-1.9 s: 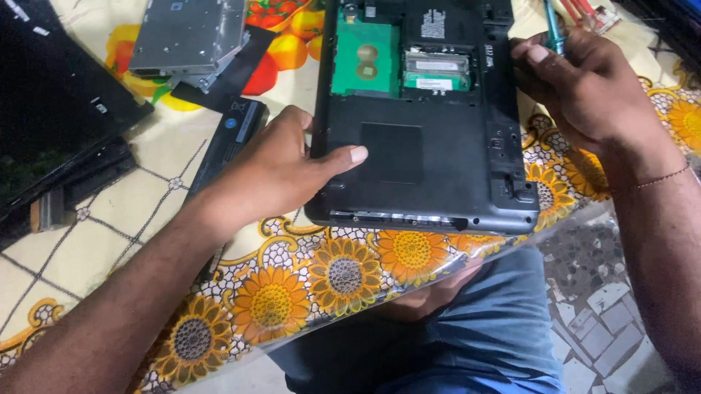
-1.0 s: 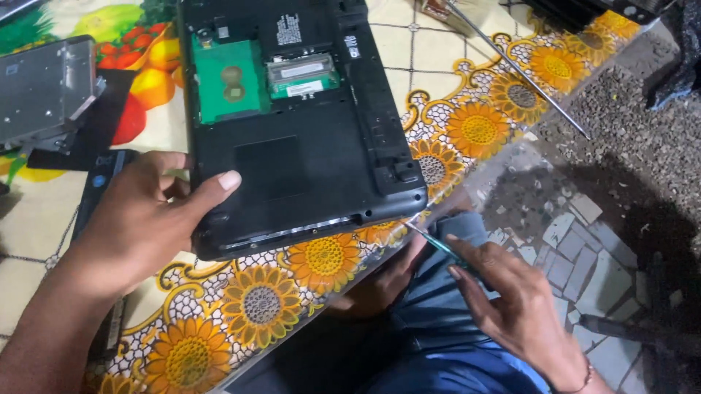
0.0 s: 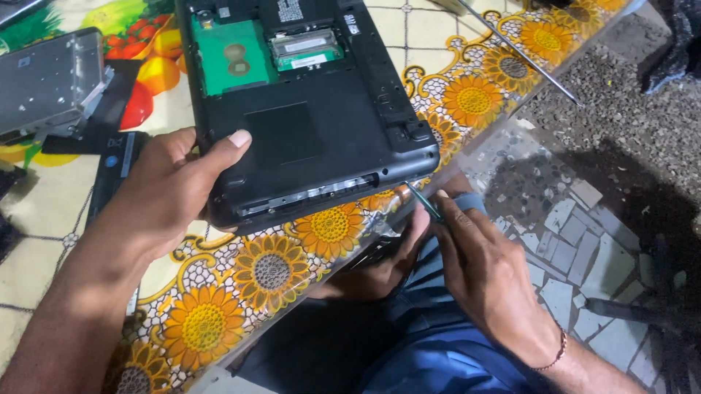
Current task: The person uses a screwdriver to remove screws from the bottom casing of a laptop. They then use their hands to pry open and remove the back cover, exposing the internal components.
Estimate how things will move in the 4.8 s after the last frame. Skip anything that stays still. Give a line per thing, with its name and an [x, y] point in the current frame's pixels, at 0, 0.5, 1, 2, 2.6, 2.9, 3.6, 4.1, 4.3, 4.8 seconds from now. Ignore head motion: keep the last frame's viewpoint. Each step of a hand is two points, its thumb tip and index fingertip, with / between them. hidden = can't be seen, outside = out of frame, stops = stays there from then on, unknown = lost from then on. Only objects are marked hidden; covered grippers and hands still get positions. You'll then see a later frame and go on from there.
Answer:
green tester screwdriver: [430, 208] [431, 225] [432, 217] [410, 214] [413, 190] [412, 183] [405, 192] [406, 195] [426, 190] [415, 182]
left hand: [246, 133]/[245, 165] [250, 146]/[261, 145] [296, 209]/[288, 156] [358, 259]/[369, 210] [353, 250]/[359, 221] [392, 237]/[383, 179] [356, 251]/[377, 176] [347, 226]/[376, 180] [355, 247]/[376, 181] [348, 228]/[381, 179]
right hand: [438, 236]/[440, 194] [450, 255]/[434, 215] [449, 250]/[438, 203] [413, 239]/[406, 209] [467, 239]/[411, 194] [465, 217]/[429, 211] [406, 235]/[413, 193] [419, 242]/[417, 196] [438, 240]/[436, 189] [427, 242]/[427, 179]

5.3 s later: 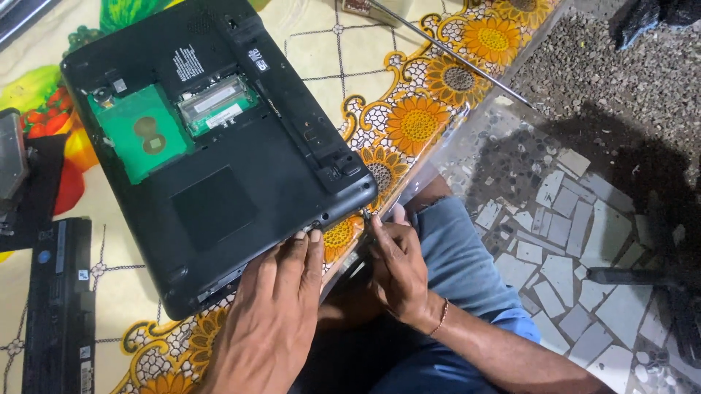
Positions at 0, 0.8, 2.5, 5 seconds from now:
green tester screwdriver: [369, 221] [367, 217] [361, 78] [361, 102]
right hand: [380, 249]/[378, 222] [375, 256]/[376, 222] [353, 138]/[341, 100] [380, 110]/[378, 84]

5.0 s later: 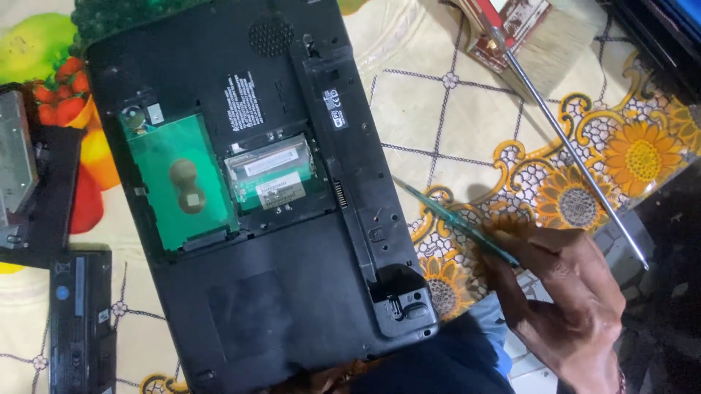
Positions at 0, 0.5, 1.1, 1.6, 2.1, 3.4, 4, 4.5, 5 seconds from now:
black laptop with open bottom bays: hidden hidden [208, 171] [216, 197] [125, 224] [103, 148] [87, 170] [78, 190] [77, 182]
right hand: [481, 253]/[495, 236] [435, 355]/[427, 270] [395, 301]/[400, 284] [375, 373]/[384, 306] outside/[284, 341] outside outside/[359, 18] [397, 90]/[382, 54] [403, 93]/[382, 62]

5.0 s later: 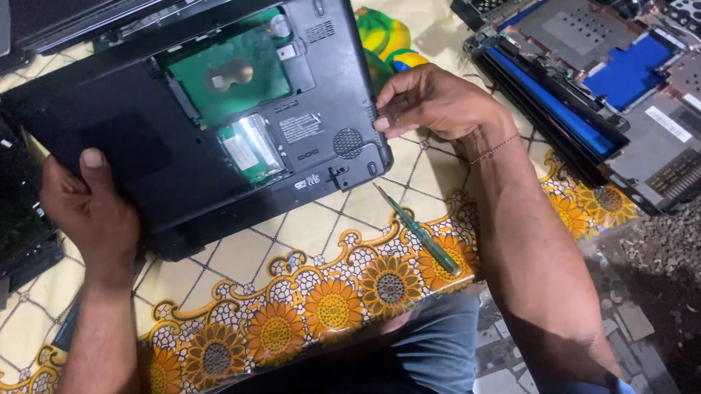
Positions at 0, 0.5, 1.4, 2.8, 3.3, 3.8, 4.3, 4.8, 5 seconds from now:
black laptop with open bottom bays: [210, 131] [212, 129] [199, 125] [224, 129] [219, 131] [227, 132] [231, 147] [231, 150] [237, 149]
green tester screwdriver: [417, 230] [417, 230] [417, 230] [417, 230] [417, 230] [417, 230] [433, 188] [437, 196] [437, 196]
left hand: [84, 150]/[91, 185] [86, 150]/[92, 185] [47, 143]/[47, 191] [87, 140]/[86, 191] [85, 147]/[85, 193] [100, 139]/[110, 160] [112, 156]/[126, 171] [109, 163]/[124, 184] [111, 164]/[127, 188]
right hand: [384, 131]/[375, 114] [380, 130]/[374, 116] [377, 129]/[372, 113] [395, 127]/[379, 118] [398, 134]/[379, 118] [387, 207]/[415, 205] [413, 199]/[437, 208] [323, 46]/[324, 42] [329, 57]/[336, 50]

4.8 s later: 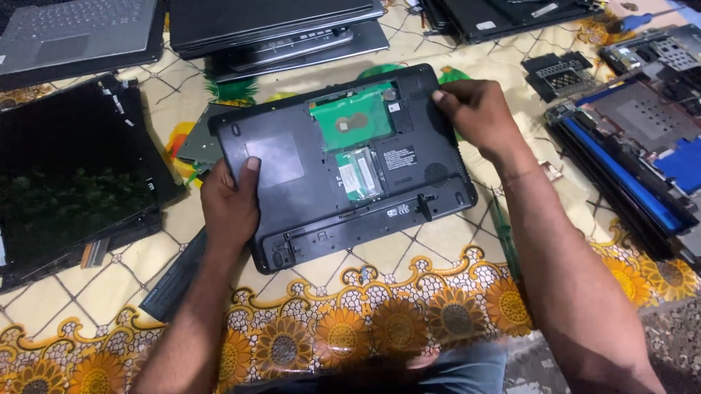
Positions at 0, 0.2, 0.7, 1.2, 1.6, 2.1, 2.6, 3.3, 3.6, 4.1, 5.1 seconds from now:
black laptop with open bottom bays: [342, 164] [345, 165] [369, 178] [370, 176] [358, 177] [369, 181] [374, 186] [375, 189] [370, 184] [372, 183] [381, 202]
left hand: [252, 155]/[254, 175] [253, 156]/[257, 179] [289, 165]/[290, 157] [289, 163]/[287, 158] [284, 161]/[285, 152] [286, 165]/[286, 168] [290, 167]/[293, 173] [289, 168]/[295, 171] [289, 167]/[293, 171] [289, 167]/[291, 171] [299, 166]/[281, 178]
right hand: [437, 94]/[434, 91] [434, 103]/[439, 99] [446, 112]/[469, 114] [464, 106]/[465, 112] [478, 95]/[474, 84] [441, 85]/[447, 96] [417, 110]/[460, 91] [444, 128]/[449, 103] [448, 120]/[469, 96] [447, 122]/[478, 99] [491, 142]/[500, 132]

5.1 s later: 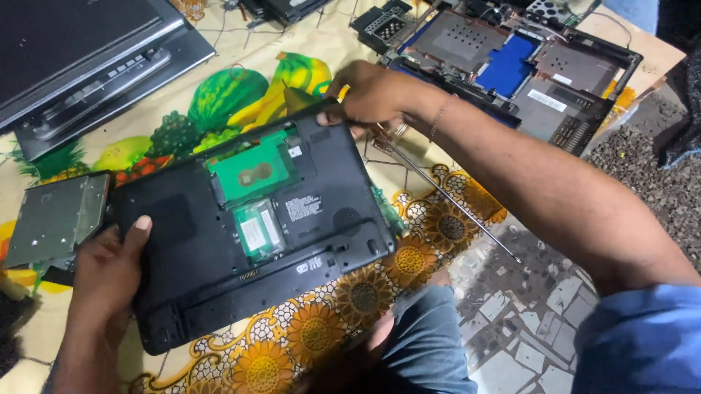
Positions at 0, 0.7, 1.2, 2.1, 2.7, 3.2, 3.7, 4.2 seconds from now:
black laptop with open bottom bays: [248, 221] [270, 217] [276, 212] [273, 242] [267, 257] [267, 264] stops
left hand: [145, 221]/[130, 243] [199, 123]/[161, 156] [283, 199]/[282, 198] [314, 328]/[328, 310] [297, 338]/[325, 324] [319, 336]/[329, 323] [327, 328]/[329, 315] [326, 327]/[314, 322]
right hand: [318, 122]/[329, 107] [407, 195]/[388, 169] [411, 219]/[400, 189] [396, 222]/[393, 219] [393, 244]/[387, 239] [392, 249]/[385, 248] [394, 253]/[386, 250] [389, 258]/[385, 260]

